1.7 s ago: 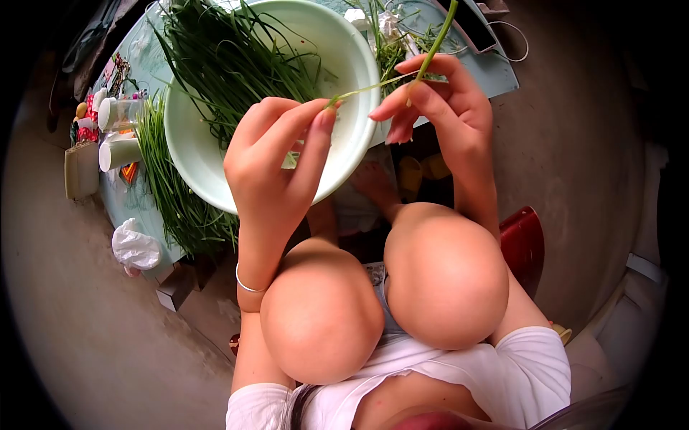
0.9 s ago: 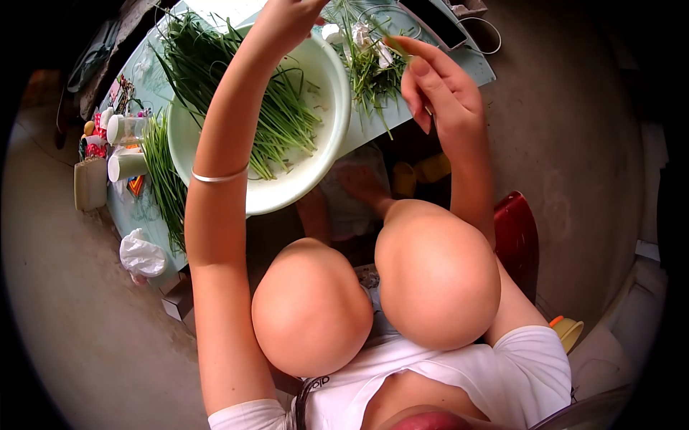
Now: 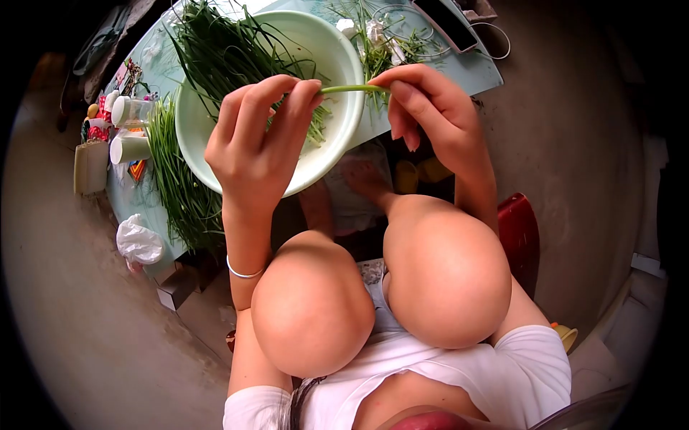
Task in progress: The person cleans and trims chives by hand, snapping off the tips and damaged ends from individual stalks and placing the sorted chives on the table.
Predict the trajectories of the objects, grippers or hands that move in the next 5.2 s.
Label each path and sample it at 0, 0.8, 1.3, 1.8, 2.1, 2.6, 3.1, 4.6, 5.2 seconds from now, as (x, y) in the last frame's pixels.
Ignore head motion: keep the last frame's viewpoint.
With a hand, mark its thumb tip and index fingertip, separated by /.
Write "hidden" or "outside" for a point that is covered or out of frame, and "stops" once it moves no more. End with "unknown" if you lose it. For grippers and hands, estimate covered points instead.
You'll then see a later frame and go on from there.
short green chive stem: (351, 88) (349, 97) (360, 96) (458, 44) (481, 27) (378, 67) (375, 71) (450, 51) (410, 51)
left hand: (307, 96)/(309, 84) (322, 95)/(318, 85) (338, 103)/(337, 92) (339, 89)/(341, 82) (367, 23)/(371, 13) (360, 63)/(359, 50) (356, 71)/(355, 63) (354, 70)/(361, 56) (383, 53)/(404, 22)
right hand: (400, 88)/(375, 87) (373, 117)/(359, 121) (368, 120)/(357, 123) (457, 49)/(435, 43) (487, 52)/(462, 32) (405, 75)/(395, 59) (388, 85)/(383, 70) (455, 49)/(439, 44) (420, 59)/(402, 58)

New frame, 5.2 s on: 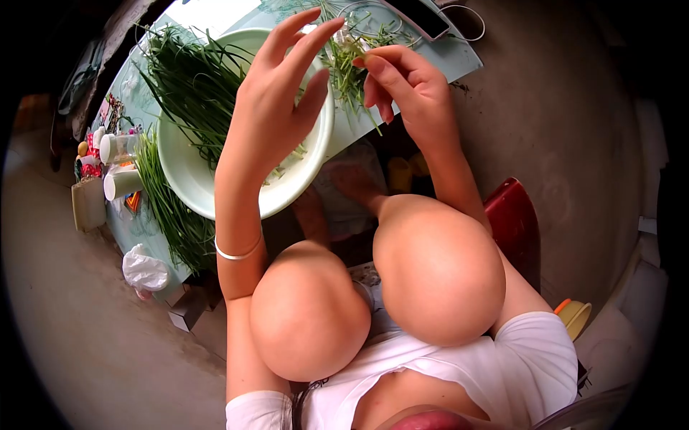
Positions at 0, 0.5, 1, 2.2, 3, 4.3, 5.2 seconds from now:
short green chive stem: (362, 56) (332, 83) (354, 73) (346, 74) (362, 66) (348, 76) hidden
left hand: (333, 64)/(347, 27) (318, 88)/(318, 77) (343, 90)/(343, 82) (326, 88)/(326, 79) (316, 86)/(317, 76) (305, 69)/(316, 63) (179, 114)/(174, 88)
right hand: (373, 63)/(356, 64) (350, 89)/(338, 79) (358, 81)/(359, 73) (353, 82)/(347, 69) (368, 64)/(360, 60) (361, 71)/(360, 80) (357, 32)/(351, 18)

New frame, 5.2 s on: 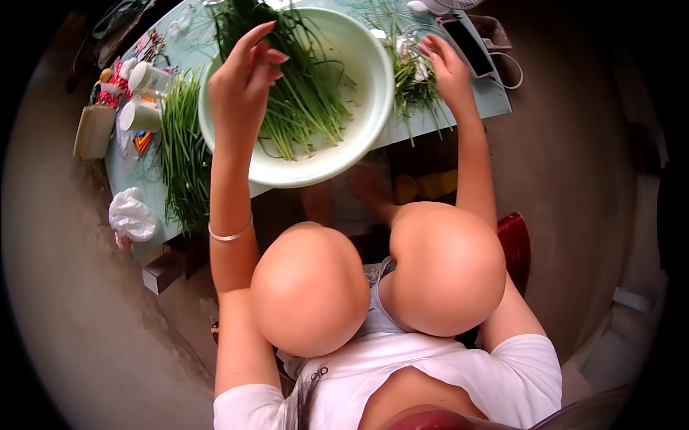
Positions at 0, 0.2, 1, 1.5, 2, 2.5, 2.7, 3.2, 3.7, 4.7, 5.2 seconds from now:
long leafy chive stalk: hidden hidden hidden (251, 95) (262, 101) (219, 104) (143, 143) (246, 81) (311, 59) (310, 79) (310, 88)
left hand: (269, 51)/(274, 26) (212, 112)/(209, 90) (218, 137)/(229, 125) (277, 130)/(274, 110) (276, 134)/(273, 118) (213, 148)/(213, 126) (99, 216)/(106, 156) unknown
right hand: (431, 50)/(428, 37) (408, 39)/(404, 41) (301, 97)/(307, 104) (293, 98)/(283, 102) (317, 77)/(308, 63) (316, 107)/(304, 100) (295, 135)/(274, 130) (296, 61)/(269, 73) (322, 63)/(316, 57) (323, 71)/(330, 61) (332, 64)/(338, 59)

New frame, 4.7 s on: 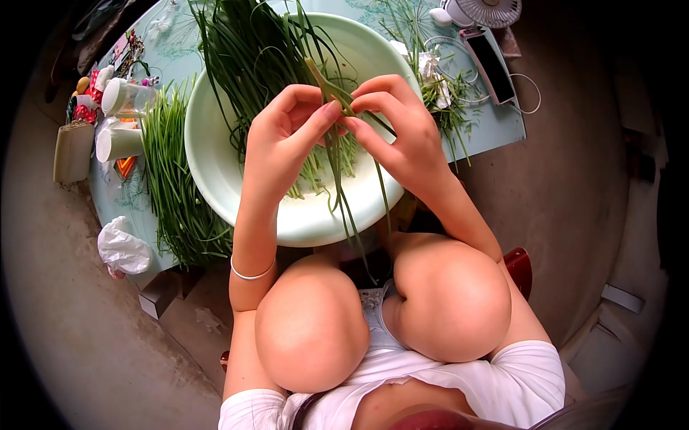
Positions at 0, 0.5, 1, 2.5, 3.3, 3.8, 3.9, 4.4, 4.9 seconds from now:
long leafy chive stalk: (335, 134) (336, 148) (334, 147) (269, 164) (285, 167) (311, 154) (311, 154) (278, 160) (248, 162)
left hand: (332, 107)/(330, 99) (340, 116)/(341, 111) (340, 119)/(348, 114) (246, 89)/(272, 84) (310, 104)/(323, 102) (321, 99)/(336, 102) (319, 96)/(332, 100) (251, 76)/(276, 67) (167, 71)/(193, 48)
right hand: (353, 124)/(363, 110) (366, 116)/(373, 107) (380, 101)/(389, 95) (357, 10)/(342, 12) (335, 96)/(318, 82) (344, 90)/(341, 80) (340, 88)/(337, 79) (443, 48)/(445, 42) (328, 206)/(299, 202)

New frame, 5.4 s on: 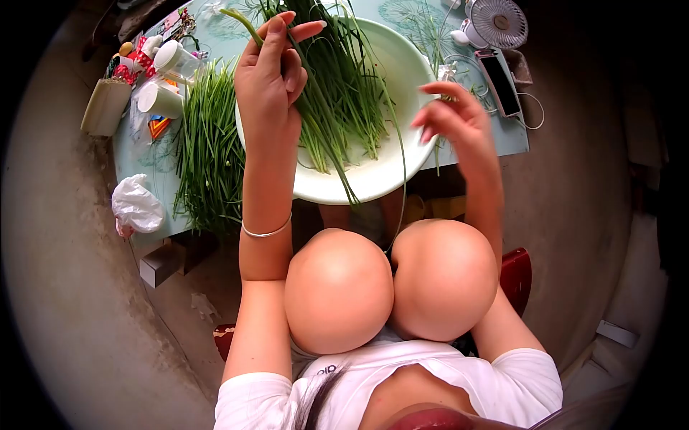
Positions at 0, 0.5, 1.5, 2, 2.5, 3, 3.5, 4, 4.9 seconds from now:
long leafy chive stalk: (312, 102) (322, 98) (345, 119) (370, 134) (361, 136) (369, 133) (372, 124) (373, 125) (344, 96)
left hand: (272, 24)/(293, 18) (270, 33)/(295, 19) (327, 69)/(353, 70) (372, 103)/(399, 122) (373, 103)/(395, 119) (381, 107)/(401, 130) (388, 100)/(397, 126) (388, 95)/(399, 120) (312, 14)/(338, 8)
right hand: (436, 107)/(428, 107) (345, 158)/(332, 166) (359, 153)/(349, 151) (389, 81)/(376, 80) (405, 93)/(399, 83) (411, 99)/(406, 95) (415, 95)/(416, 88) (418, 88)/(417, 74) (373, 81)/(351, 77)

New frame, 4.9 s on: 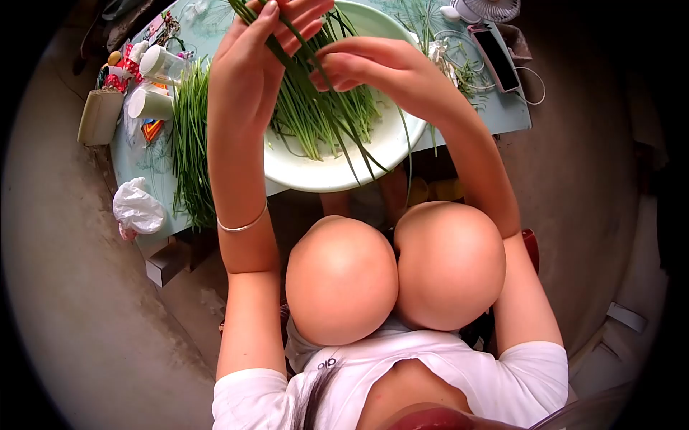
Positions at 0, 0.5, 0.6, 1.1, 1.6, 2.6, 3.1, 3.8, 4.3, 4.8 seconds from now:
long leafy chive stalk: (312, 81) (304, 84) (301, 79) (293, 76) (289, 76) (245, 64) (337, 36) (356, 86) (330, 69) (67, 67)
left hand: (266, 3)/outside (212, 6)/outside (204, 9)/(219, 3) (187, 12)/(202, 6) (176, 4)/outside unknown
right hand: (341, 61)/(320, 60) (351, 95)/(337, 96) (358, 99)/(343, 99) (380, 119)/(365, 116) (393, 114)/(371, 118) (466, 82)/(457, 80) (390, 53)/(321, 65) (429, 183)/(396, 171) (433, 155)/(413, 150) (470, 99)/(472, 82)

